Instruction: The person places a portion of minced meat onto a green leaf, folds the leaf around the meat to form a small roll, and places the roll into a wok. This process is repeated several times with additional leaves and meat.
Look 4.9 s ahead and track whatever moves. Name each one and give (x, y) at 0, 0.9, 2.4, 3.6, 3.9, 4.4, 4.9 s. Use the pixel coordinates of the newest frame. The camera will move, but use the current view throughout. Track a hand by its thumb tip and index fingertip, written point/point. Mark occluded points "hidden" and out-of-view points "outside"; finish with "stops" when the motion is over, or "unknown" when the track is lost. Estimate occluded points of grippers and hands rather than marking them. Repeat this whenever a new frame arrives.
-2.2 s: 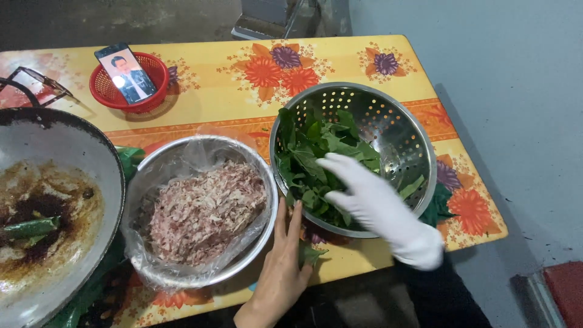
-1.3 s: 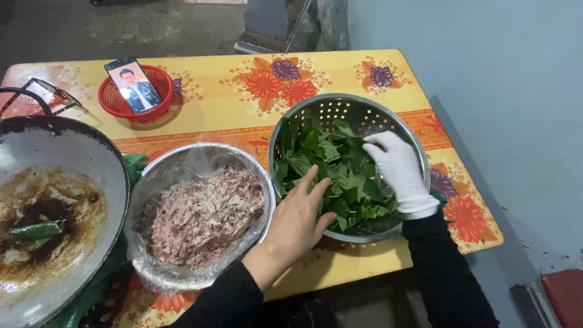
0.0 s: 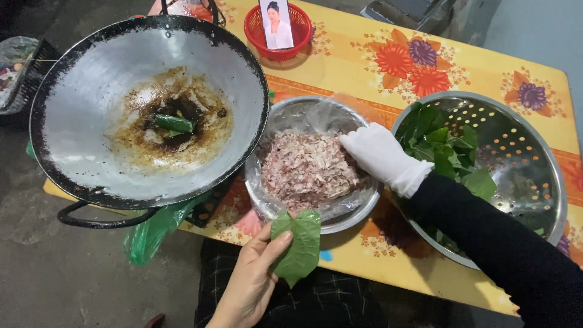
green leaf wrap: (296, 246) (305, 219) (303, 222) (304, 231) (306, 235) stops
portion of minced meat: hidden (317, 194) (299, 204) (307, 207) (294, 213) (308, 207) (295, 213)
left hand: (289, 234)/(295, 217) (296, 212)/(292, 184) (296, 206)/(298, 193) (290, 207)/(299, 193) (301, 214)/(306, 197) (288, 211)/(295, 205) (304, 219)/(299, 202)
right hand: (356, 146)/(356, 149) (319, 194)/(311, 186) (306, 212)/(308, 198) (300, 229)/(294, 191) (297, 213)/(289, 201) (306, 232)/(299, 194) (301, 219)/(294, 203)

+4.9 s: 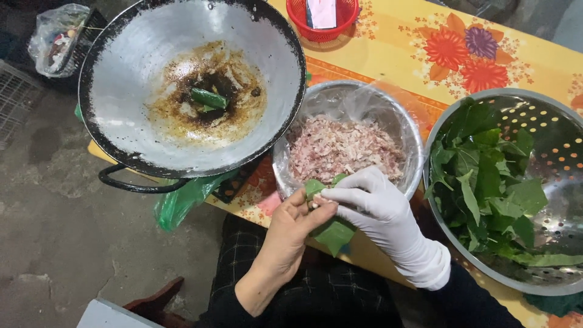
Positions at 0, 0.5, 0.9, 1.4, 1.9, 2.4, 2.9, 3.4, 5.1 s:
red plastic basket: (322, 15) (322, 15) (322, 15) (322, 15) (322, 15) (322, 15) (322, 15) (322, 15) (398, 39)
smartphone: (322, 12) (322, 12) (322, 12) (322, 12) (322, 12) (322, 12) (322, 12) (322, 12) (386, 29)
green leaf wrap: (332, 224) (327, 220) (329, 219) (301, 223) (238, 188) (204, 198) (182, 183) (158, 95) (213, 100)
left hand: (331, 207)/(327, 190) (318, 202)/(305, 181) (317, 204)/(322, 186) (284, 194)/(298, 185) (244, 207)/(242, 186) (216, 204)/(204, 185) (179, 200)/(178, 201) (104, 191)/(13, 151) unknown
right hand: (329, 207)/(323, 190) (335, 211)/(329, 192) (338, 202)/(333, 179) (329, 224)/(299, 197) (255, 190)/(252, 177) (222, 191)/(218, 184) (190, 188)/(183, 176) (178, 110)/(176, 94) (433, 50)/(432, 49)

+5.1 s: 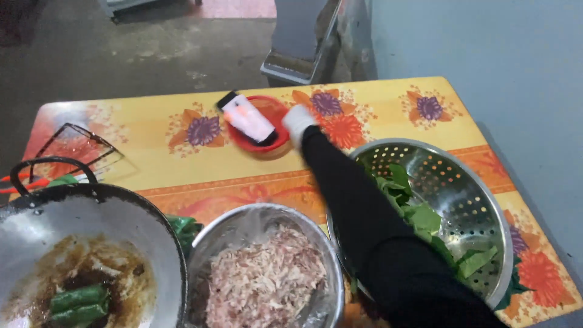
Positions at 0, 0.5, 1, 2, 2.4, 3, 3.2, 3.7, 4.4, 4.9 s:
red plastic basket: (261, 125) (403, 119) (438, 147) stops
smartphone: (247, 118) (391, 112) (430, 124) stops
right hand: (293, 122)/(292, 121) (423, 136)/(432, 126) (472, 129)/(483, 121) (290, 305)/(274, 290) (321, 297)/(271, 245) (312, 277)/(283, 254) (305, 276)/(299, 271) outside outside outside

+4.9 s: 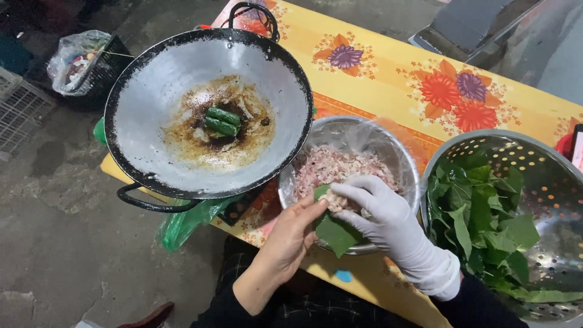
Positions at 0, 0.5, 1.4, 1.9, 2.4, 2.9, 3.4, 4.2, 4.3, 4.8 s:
green leaf wrap: (336, 224) (331, 227) (326, 223) (330, 220) (323, 221) (325, 226) (325, 226) (320, 225) (321, 224) (322, 233)
portion of minced meat: (337, 200) (323, 205) (326, 200) (331, 200) (329, 210) (320, 207) (323, 208) (323, 207) (325, 206) (314, 211)
left hand: (326, 202)/(322, 191) (334, 212)/(334, 196) (330, 204)/(326, 194) (314, 196)/(318, 191) (311, 199)/(309, 195) (308, 197)/(323, 198) (313, 203)/(326, 203) (311, 209)/(321, 197) (312, 211)/(320, 194) (317, 216)/(323, 199)
right hand: (336, 213)/(331, 186) (334, 212)/(322, 192) (363, 200)/(365, 191) (357, 198)/(353, 172) (326, 224)/(325, 195) (318, 217)/(319, 200) (320, 216)/(317, 197) (321, 224)/(316, 195) (320, 221)/(316, 195) (312, 218)/(307, 199)

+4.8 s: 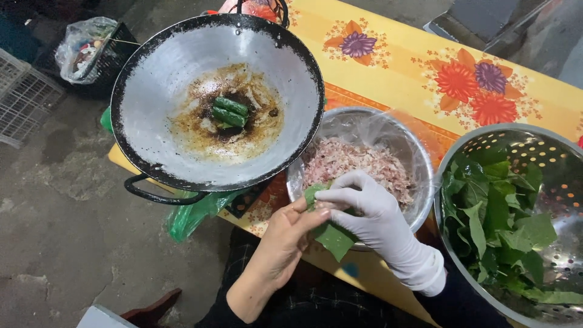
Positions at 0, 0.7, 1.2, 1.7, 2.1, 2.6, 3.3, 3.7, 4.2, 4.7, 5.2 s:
green leaf wrap: (332, 228) (325, 221) (326, 222) (327, 223) (323, 213) (325, 217) (326, 222) (320, 217) (328, 214) (332, 218) (327, 212)
portion of minced meat: (324, 206) (321, 202) (322, 204) (325, 205) (320, 196) (324, 200) (329, 199) (333, 198) (332, 198) (333, 200) (327, 196)
left hand: (328, 211)/(334, 193) (334, 210)/(322, 194) (338, 211)/(325, 191) (339, 210)/(324, 193) (327, 199)/(319, 186) (332, 207)/(321, 186) (325, 196)/(325, 193) (322, 196)/(318, 189) (316, 199)/(310, 190) (326, 207)/(309, 186) (305, 201)/(297, 188)
right hand: (323, 212)/(318, 193) (338, 212)/(338, 196) (341, 211)/(340, 203) (353, 213)/(355, 214) (364, 199)/(374, 195) (350, 206)/(338, 190) (338, 201)/(337, 191) (352, 202)/(352, 188) (358, 184)/(359, 177) (340, 214)/(333, 190) (360, 201)/(360, 195)

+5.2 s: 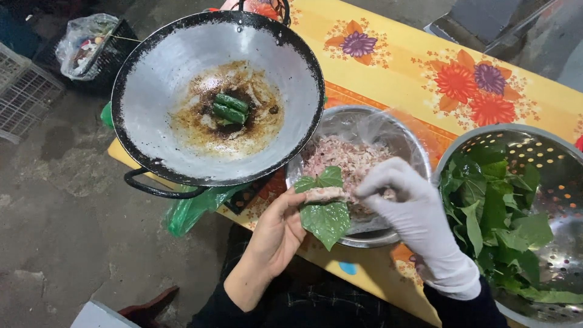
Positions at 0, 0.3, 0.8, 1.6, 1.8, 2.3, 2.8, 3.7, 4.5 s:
green leaf wrap: (324, 210) (322, 209) (322, 227) (293, 186) (287, 181) (241, 163) (204, 119) (227, 124) (227, 124)
left hand: (302, 198)/(295, 186) (317, 196)/(302, 181) (324, 204)/(326, 196) (297, 194)/(301, 180) (290, 195)/(279, 178) (227, 192)/(200, 164) (132, 238)/(86, 214) (244, 233)/(218, 189) (378, 238)/(379, 209)
right hand: (357, 197)/(357, 191) (354, 193)/(346, 169) (339, 210)/(335, 201) (310, 187)/(309, 182) (302, 190)/(302, 181) (246, 166)/(248, 158) (223, 118)/(213, 116) (281, 125)/(281, 120) (553, 217)/(543, 219)

